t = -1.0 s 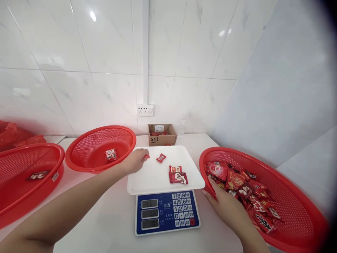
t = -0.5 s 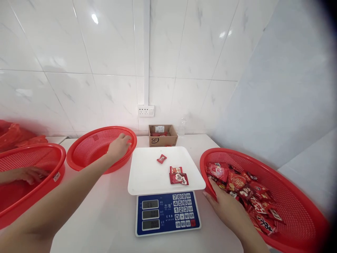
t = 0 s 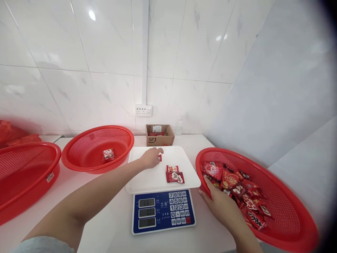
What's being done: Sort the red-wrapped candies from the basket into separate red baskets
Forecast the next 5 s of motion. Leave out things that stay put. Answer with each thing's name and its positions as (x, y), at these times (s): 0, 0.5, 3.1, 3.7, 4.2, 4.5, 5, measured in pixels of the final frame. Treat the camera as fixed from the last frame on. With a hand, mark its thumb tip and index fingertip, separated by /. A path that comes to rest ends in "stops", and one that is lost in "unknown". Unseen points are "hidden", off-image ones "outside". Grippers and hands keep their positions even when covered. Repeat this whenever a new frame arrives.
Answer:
dark red candy with white picture: hidden hidden hidden hidden hidden (190, 171) (150, 169)
orange and dark red candy: hidden hidden hidden hidden (219, 160) (181, 160) (196, 156)
left hand: (157, 159)/(162, 154) (130, 143)/(129, 137) unknown
right hand: (203, 188)/(204, 175) (203, 188)/(204, 176) (211, 187)/(209, 179) (210, 182)/(207, 179) (217, 161)/(217, 163) (184, 160)/(183, 161) (195, 160)/(196, 161)

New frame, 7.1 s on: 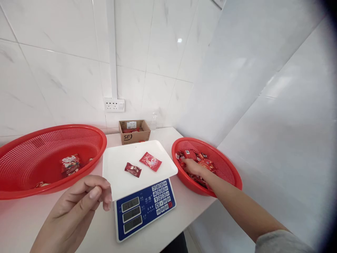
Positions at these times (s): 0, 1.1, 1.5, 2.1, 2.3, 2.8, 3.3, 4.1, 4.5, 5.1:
large pink-red candy packet: (151, 162) (151, 162) (151, 162) (151, 162) (151, 162) (151, 162) (151, 162) (151, 162) (151, 162) (145, 157)
orange candy with gold lettering: hidden (152, 148) (149, 148) (156, 145) (155, 144) (150, 172) (129, 190) (90, 182) (89, 184) (85, 187)
red candy with white label: hidden hidden (147, 166) (137, 178) (137, 178) (137, 178) (137, 178) (137, 178) (131, 178) (135, 176)
small shiny dark red candy: hidden hidden hidden hidden hidden (137, 200) (124, 191) (101, 175) (101, 178) (95, 181)
left hand: (95, 190)/(103, 187) (91, 190)/(100, 191) (94, 190)/(101, 191) (107, 185)/(113, 186) (108, 188)/(114, 188) (148, 204)/(152, 186) (132, 176)/(137, 180) (96, 173)/(98, 169) (96, 175)/(99, 171) (93, 176)/(94, 175)

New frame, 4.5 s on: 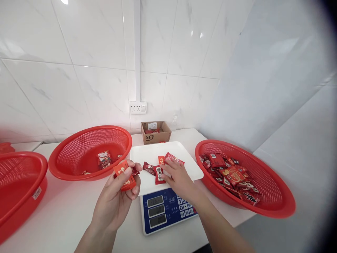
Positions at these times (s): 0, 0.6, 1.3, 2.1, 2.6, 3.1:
orange candy with gold lettering: (124, 176) (122, 177) (150, 189) (166, 172) stops
small shiny dark red candy: (135, 171) (132, 174) (150, 180) (141, 183) (146, 186) (178, 199)
left hand: (132, 168)/(133, 166) (130, 169)/(131, 168) (157, 188)/(157, 176) (155, 186)/(153, 164) (156, 189)/(158, 165) (174, 202)/(176, 180)
right hand: (163, 175)/(160, 167) (163, 164)/(164, 158) (167, 179)/(159, 169) (173, 167)/(169, 165) (171, 173)/(165, 169) (182, 193)/(177, 201)

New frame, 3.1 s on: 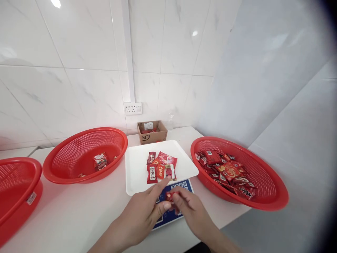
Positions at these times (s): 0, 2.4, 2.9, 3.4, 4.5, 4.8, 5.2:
orange candy with gold lettering: (156, 162) (156, 162) (156, 162) (156, 162) (158, 161) (148, 154) (147, 158)
red candy with white label: (152, 174) (152, 174) (153, 173) (147, 159) hidden hidden hidden
small shiny dark red candy: (170, 196) (214, 175) (204, 171) stops
left hand: (165, 200)/(169, 178) (106, 167)/(106, 165) (161, 178)/(156, 161) (146, 161)/(149, 152) (157, 165)/(159, 159) (144, 156)/(149, 152) (166, 173)/(164, 165)
right hand: (174, 190)/(170, 199) (217, 174)/(215, 175) (207, 171)/(204, 171) stops

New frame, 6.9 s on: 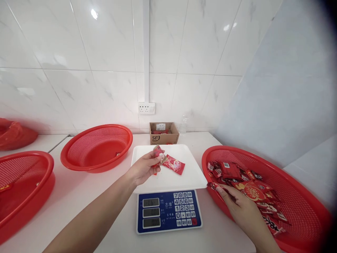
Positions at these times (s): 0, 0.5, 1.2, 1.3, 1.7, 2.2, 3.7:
orange candy with gold lettering: hidden hidden hidden hidden hidden (147, 185) (149, 178)
pink and gold candy: (159, 154) (144, 167) (146, 175) (147, 177) (151, 180) (157, 181) (155, 180)
small shiny dark red candy: (213, 186) (214, 186) (168, 175) (169, 174) hidden hidden hidden
left hand: (162, 156)/(165, 154) (146, 158)/(148, 162) (147, 173)/(147, 158) (146, 175)/(148, 166) (150, 182)/(157, 181) (144, 182)/(155, 176) (118, 203)/(122, 200)
right hand: (217, 188)/(214, 186) (218, 188)/(215, 187) (172, 173)/(172, 176) (171, 170)/(171, 167) (157, 183)/(154, 176) (162, 171)/(163, 164) (154, 177)/(153, 167)

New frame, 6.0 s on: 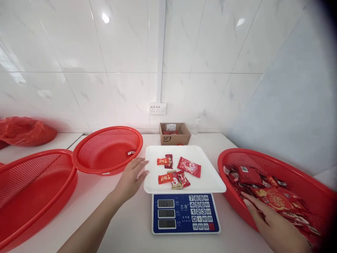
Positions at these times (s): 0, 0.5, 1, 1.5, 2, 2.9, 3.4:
dark red candy with white picture: (168, 161) (168, 161) (168, 161) (177, 157) (155, 156) (102, 154) (102, 154)
large pink-red candy packet: (189, 167) (189, 167) (189, 167) (198, 169) (200, 161) (128, 155) (128, 155)
small shiny dark red candy: (183, 179) (183, 179) (183, 179) (187, 177) (168, 174) (115, 164) (115, 164)
left hand: (146, 170)/(148, 162) (176, 174)/(176, 162) (135, 138)/(137, 134) (202, 189)/(196, 164) (195, 162)/(193, 165) unknown

